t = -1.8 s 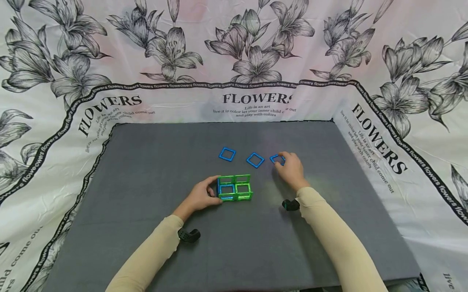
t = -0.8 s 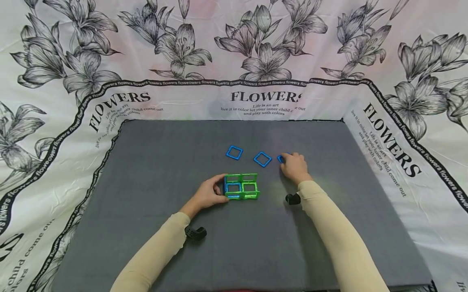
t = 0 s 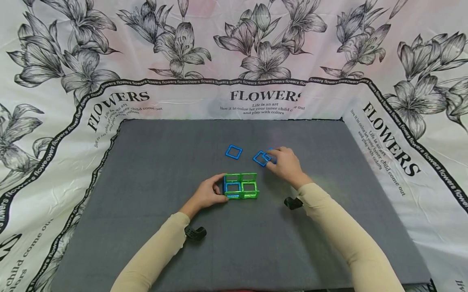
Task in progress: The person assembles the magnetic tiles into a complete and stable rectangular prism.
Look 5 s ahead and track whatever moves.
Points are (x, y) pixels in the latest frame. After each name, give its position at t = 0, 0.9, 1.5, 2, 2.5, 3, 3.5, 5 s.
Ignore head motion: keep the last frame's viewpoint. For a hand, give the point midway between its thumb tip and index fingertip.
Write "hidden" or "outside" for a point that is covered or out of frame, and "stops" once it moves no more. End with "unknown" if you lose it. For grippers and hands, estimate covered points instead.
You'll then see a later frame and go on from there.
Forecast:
blue square magnetic tile: (271, 157) (236, 178) (233, 182) stops
right hand: (271, 157) (236, 182) (234, 185) (234, 186) (234, 186) (236, 180) (258, 155) (263, 167)

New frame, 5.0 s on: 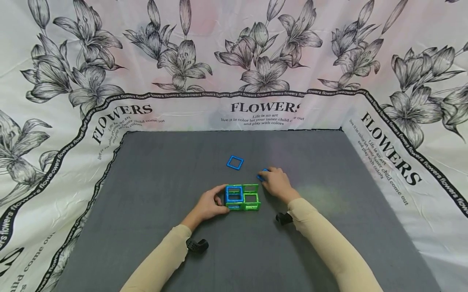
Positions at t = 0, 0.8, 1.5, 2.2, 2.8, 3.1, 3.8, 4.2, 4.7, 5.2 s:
blue square magnetic tile: (265, 175) (264, 178) (254, 184) (252, 194) stops
right hand: (264, 176) (264, 179) (254, 188) (252, 196) (251, 196) (252, 196) (252, 197) (251, 195) (242, 173) (237, 162)

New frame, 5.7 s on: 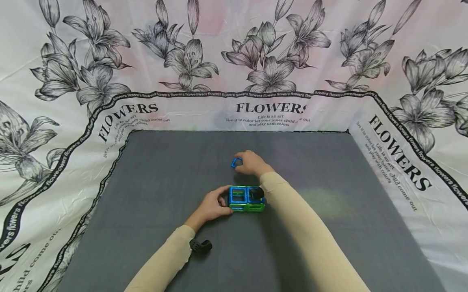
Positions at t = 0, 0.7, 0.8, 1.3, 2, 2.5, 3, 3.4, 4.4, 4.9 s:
blue square magnetic tile: (238, 164) (238, 165) (238, 165) (238, 167) (240, 169) (241, 171) (241, 172) (240, 172) (261, 169) (271, 180)
right hand: (240, 162) (238, 164) (238, 165) (238, 167) (243, 170) (244, 171) (246, 172) (244, 172) (261, 170) (272, 177)

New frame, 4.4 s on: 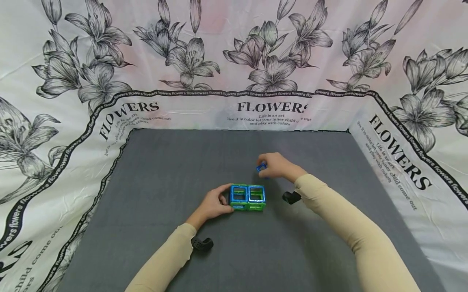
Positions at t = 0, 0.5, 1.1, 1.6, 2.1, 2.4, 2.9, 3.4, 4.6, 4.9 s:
blue square magnetic tile: (262, 168) (272, 179) (270, 191) (267, 195) stops
right hand: (262, 169) (273, 176) (274, 186) (270, 190) (269, 191) (269, 191) (268, 189) stops

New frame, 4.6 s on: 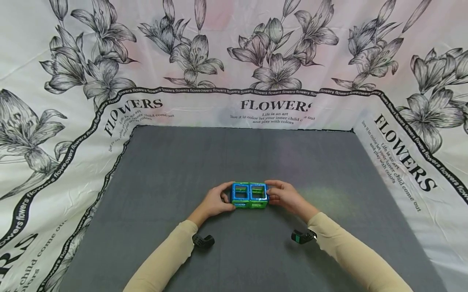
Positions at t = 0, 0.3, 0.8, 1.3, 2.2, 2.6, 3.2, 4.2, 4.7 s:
left hand: (239, 194) (238, 192) (250, 186) (253, 190) (254, 191) (253, 190) (254, 190) (240, 190) (240, 190)

